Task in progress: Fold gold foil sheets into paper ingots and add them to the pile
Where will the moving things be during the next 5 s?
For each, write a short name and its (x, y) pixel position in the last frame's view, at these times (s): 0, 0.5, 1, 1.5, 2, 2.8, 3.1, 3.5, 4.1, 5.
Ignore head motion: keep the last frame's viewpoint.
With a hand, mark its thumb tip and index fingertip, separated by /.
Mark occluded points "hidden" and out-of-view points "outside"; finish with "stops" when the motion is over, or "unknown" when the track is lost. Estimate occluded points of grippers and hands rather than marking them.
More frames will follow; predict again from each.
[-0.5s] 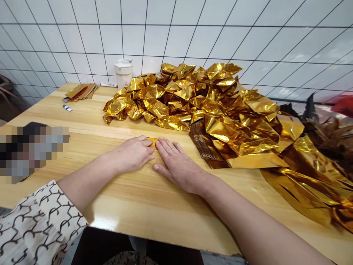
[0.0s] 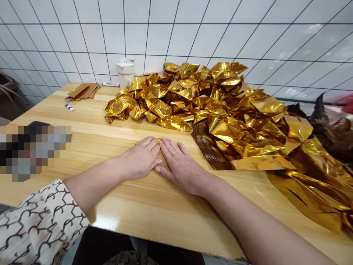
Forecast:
left hand: (162, 160)/(161, 146) (161, 164)/(157, 143) (163, 165)/(156, 142) (162, 168)/(153, 142) (162, 170)/(150, 141) (156, 163)/(146, 140) (147, 151)/(141, 146) (140, 146)/(138, 150) (140, 145)/(140, 148) (138, 143)/(140, 145)
right hand: (152, 166)/(155, 142) (152, 169)/(156, 142) (153, 171)/(154, 141) (157, 171)/(160, 144) (163, 167)/(166, 145) (172, 159)/(169, 148) (173, 157)/(168, 148) (175, 154)/(171, 149) (176, 150)/(173, 155) (172, 150)/(176, 156)

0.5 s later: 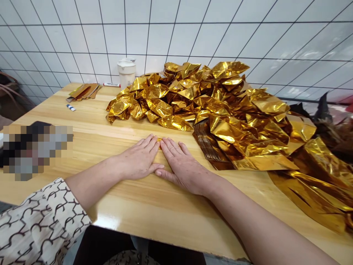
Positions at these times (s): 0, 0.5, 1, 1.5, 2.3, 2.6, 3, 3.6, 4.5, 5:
left hand: (162, 164)/(158, 142) (164, 165)/(156, 142) (163, 167)/(154, 142) (163, 170)/(151, 141) (156, 163)/(146, 140) (148, 151)/(142, 146) (141, 146)/(138, 150) (141, 145)/(140, 148) (139, 143)/(141, 145) (142, 139)/(141, 143)
right hand: (153, 169)/(156, 142) (154, 171)/(155, 141) (158, 171)/(161, 144) (164, 167)/(167, 145) (173, 159)/(170, 148) (174, 157)/(169, 148) (176, 154)/(172, 149) (177, 150)/(174, 155) (173, 150)/(177, 156) (178, 145)/(177, 152)

